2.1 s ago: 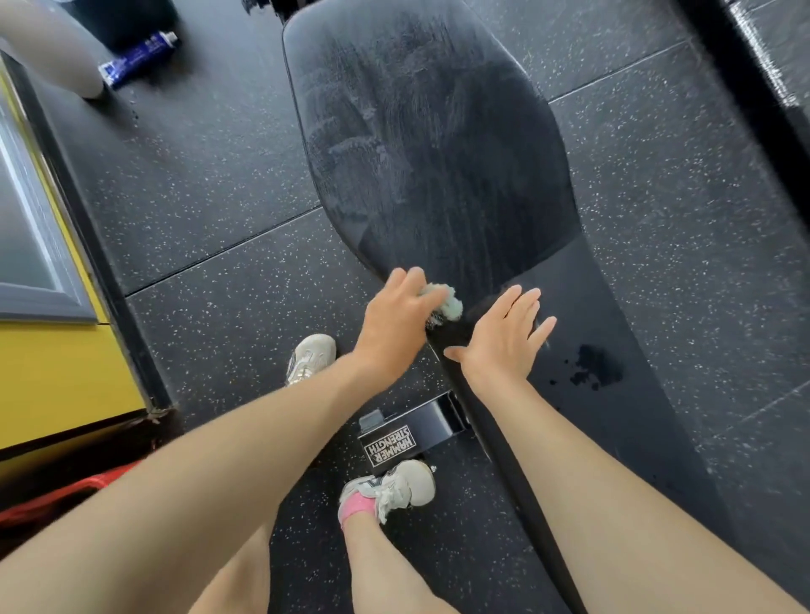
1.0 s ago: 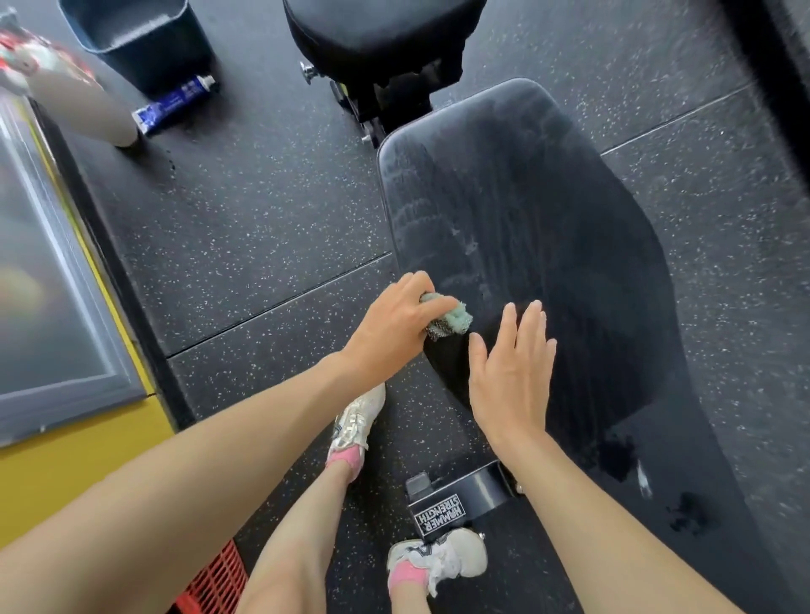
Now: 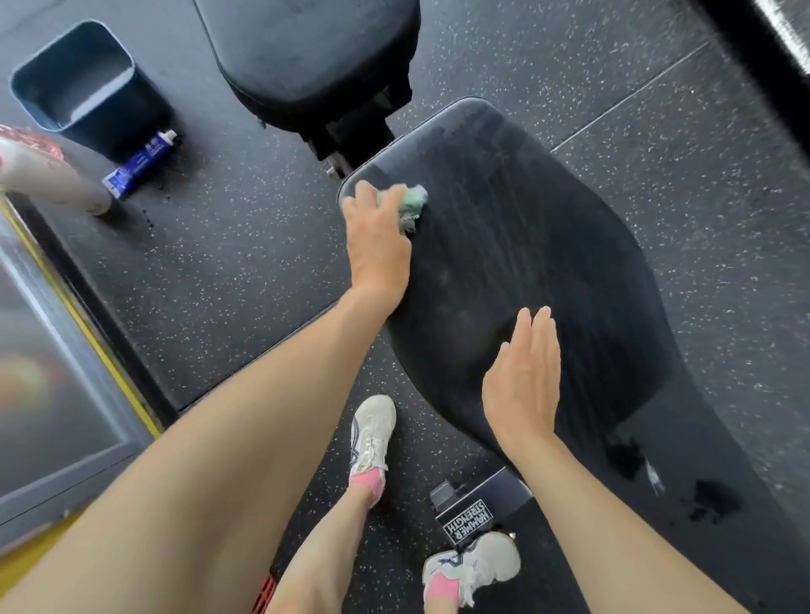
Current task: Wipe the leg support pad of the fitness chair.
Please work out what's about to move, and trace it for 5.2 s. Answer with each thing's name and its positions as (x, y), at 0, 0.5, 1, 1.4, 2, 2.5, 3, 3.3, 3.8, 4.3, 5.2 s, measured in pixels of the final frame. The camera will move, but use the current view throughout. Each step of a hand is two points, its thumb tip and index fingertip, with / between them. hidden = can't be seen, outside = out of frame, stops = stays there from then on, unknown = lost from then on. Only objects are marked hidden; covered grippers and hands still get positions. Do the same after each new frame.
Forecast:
small green cleaning cloth: (410, 206) (511, 388) (446, 333) (388, 331) (392, 133) (565, 150) (497, 123) (486, 196) (404, 172) (504, 164) (534, 128)
left hand: (377, 233)/(398, 190) (467, 395)/(495, 376) (403, 333)/(445, 313) (364, 353)/(382, 317) (367, 159)/(376, 121) (528, 157)/(547, 161) (466, 164)/(482, 137) (453, 195)/(480, 187) (382, 173)/(402, 162) (466, 193)/(492, 163) (504, 139)/(533, 114)
right hand: (513, 349)/(530, 309) (540, 410)/(561, 354) (544, 440)/(574, 379) (485, 372)/(506, 315) (487, 257)/(522, 218) (539, 241)/(580, 207) (551, 269)/(582, 237) (570, 290)/(601, 257) (526, 296)/(558, 264) (549, 303)/(584, 276) (611, 326)/(648, 298)

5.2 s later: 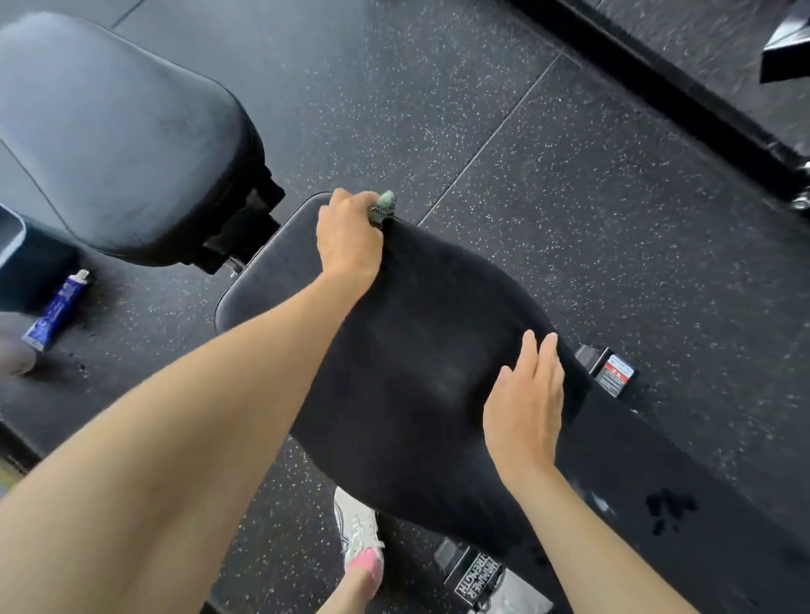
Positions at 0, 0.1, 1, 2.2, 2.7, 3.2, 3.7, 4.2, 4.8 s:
small green cleaning cloth: (381, 208) (441, 250) (463, 273) (664, 478) (721, 513) (660, 476) (675, 501) (662, 499) (660, 498)
left hand: (355, 226)/(377, 195) (407, 266)/(433, 242) (435, 298)/(449, 277) (668, 474)/(670, 468) (705, 482)/(674, 464) (647, 469)/(625, 423) (694, 499)/(675, 487) (633, 477)/(646, 466) (642, 535)/(645, 477)
right hand: (508, 371)/(534, 333) (514, 375)/(539, 337) (583, 432)/(602, 391) (676, 517)/(665, 458) (732, 542)/(721, 506) (679, 499)/(683, 485) (671, 501)/(671, 491) (710, 504)/(705, 470) (685, 517)/(692, 476)

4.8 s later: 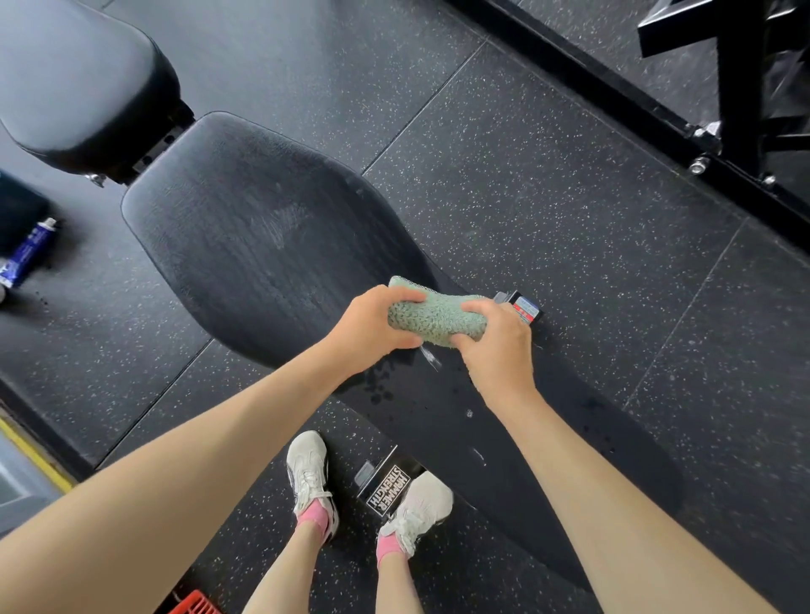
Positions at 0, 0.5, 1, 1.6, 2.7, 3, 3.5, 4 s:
small green cleaning cloth: (437, 315) (440, 320) (437, 341) (411, 331) (361, 276) (333, 161) (322, 161) (334, 154)
left hand: (418, 340)/(425, 299) (424, 308)/(427, 305) (424, 327)/(404, 320) (425, 329)/(416, 318) (358, 275)/(351, 258) (320, 173)/(322, 158) (295, 173)/(309, 153) (306, 170)/(319, 147)
right hand: (457, 331)/(465, 301) (456, 313)/(457, 311) (437, 326)/(452, 336) (452, 326)/(467, 315) (426, 313)/(425, 312) (468, 329)/(477, 314) (448, 309)/(462, 286) (449, 310)/(466, 282)

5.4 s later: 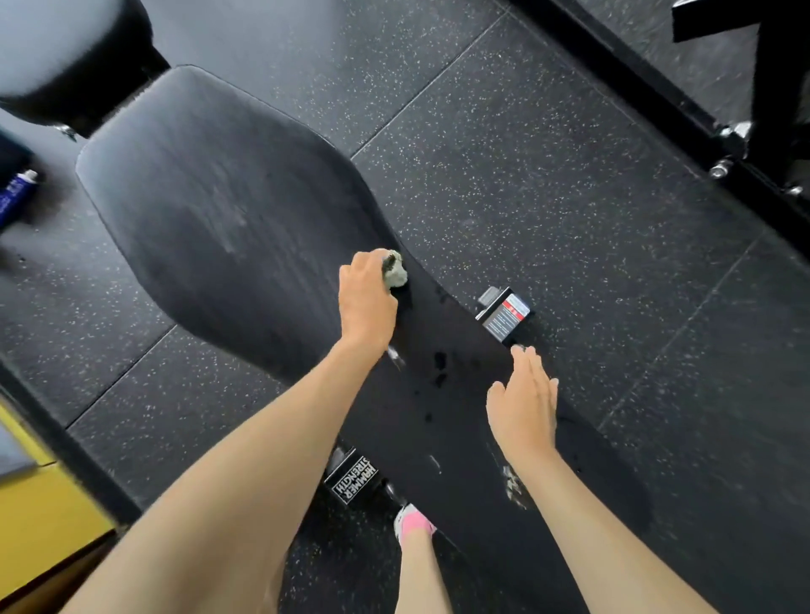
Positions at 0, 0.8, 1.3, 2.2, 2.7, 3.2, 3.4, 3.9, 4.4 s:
small green cleaning cloth: (394, 270) (407, 240) (481, 338) (417, 375) (361, 297) (428, 393) (378, 342) (352, 346) (379, 380)
left hand: (366, 294)/(389, 263) (386, 244)/(395, 235) (448, 346)/(477, 346) (376, 381)/(417, 374) (333, 320)/(358, 294) (387, 417)/(417, 396) (348, 376)/(369, 348) (332, 385)/(353, 356) (346, 411)/(374, 395)
right hand: (505, 382)/(518, 343) (507, 396)/(520, 347) (511, 394)/(512, 357) (503, 402)/(511, 340) (504, 401)/(513, 344) (500, 399)/(518, 348) (479, 399)/(501, 353) (432, 420)/(459, 370) (410, 430)/(459, 370)

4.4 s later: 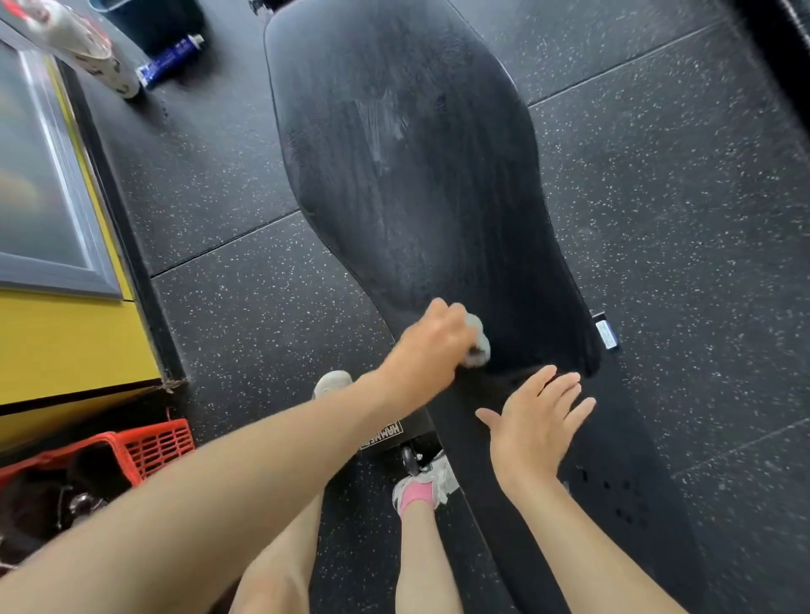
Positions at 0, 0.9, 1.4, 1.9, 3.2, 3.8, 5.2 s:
small green cleaning cloth: (475, 342) (420, 324) (396, 301) (448, 328) (588, 438) (604, 344) (613, 446)
left hand: (429, 358)/(464, 354) (385, 337)/(416, 322) (366, 326)/(390, 301) (411, 362)/(438, 331) (561, 405)/(586, 419) (559, 358)/(598, 337) (561, 453)/(604, 434)
right hand: (482, 404)/(559, 366) (482, 404)/(557, 366) (482, 403)/(558, 366) (541, 411)/(568, 378) (646, 443)/(653, 423) (677, 487)/(673, 469) (602, 601)/(682, 557)

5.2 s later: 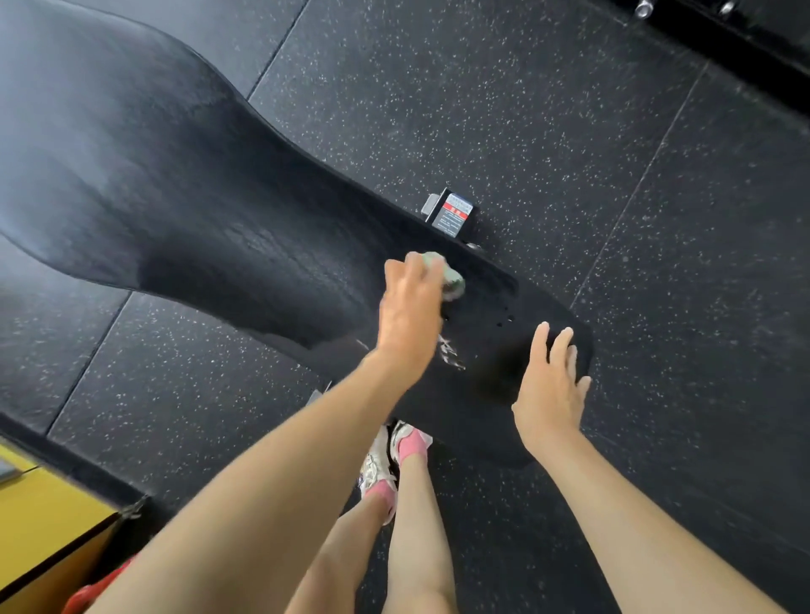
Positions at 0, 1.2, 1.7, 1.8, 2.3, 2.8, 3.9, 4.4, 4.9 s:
small green cleaning cloth: (444, 277) (419, 317) (470, 358) (419, 319) (360, 329) (367, 352) (254, 323) (293, 341) (377, 360)
left hand: (410, 312)/(434, 273) (395, 362)/(407, 322) (437, 358)/(476, 332) (386, 332)/(427, 303) (340, 366)/(355, 318) (346, 390)/(362, 345) (247, 353)/(249, 312) (276, 375)/(285, 331) (365, 399)/(373, 354)
right hand: (526, 401)/(553, 323) (510, 390)/(548, 324) (497, 399)/(549, 324) (498, 398)/(547, 324) (499, 399)/(534, 330) (423, 403)/(437, 319) (406, 400)/(408, 320) (407, 396)/(408, 318) (493, 364)/(479, 311)

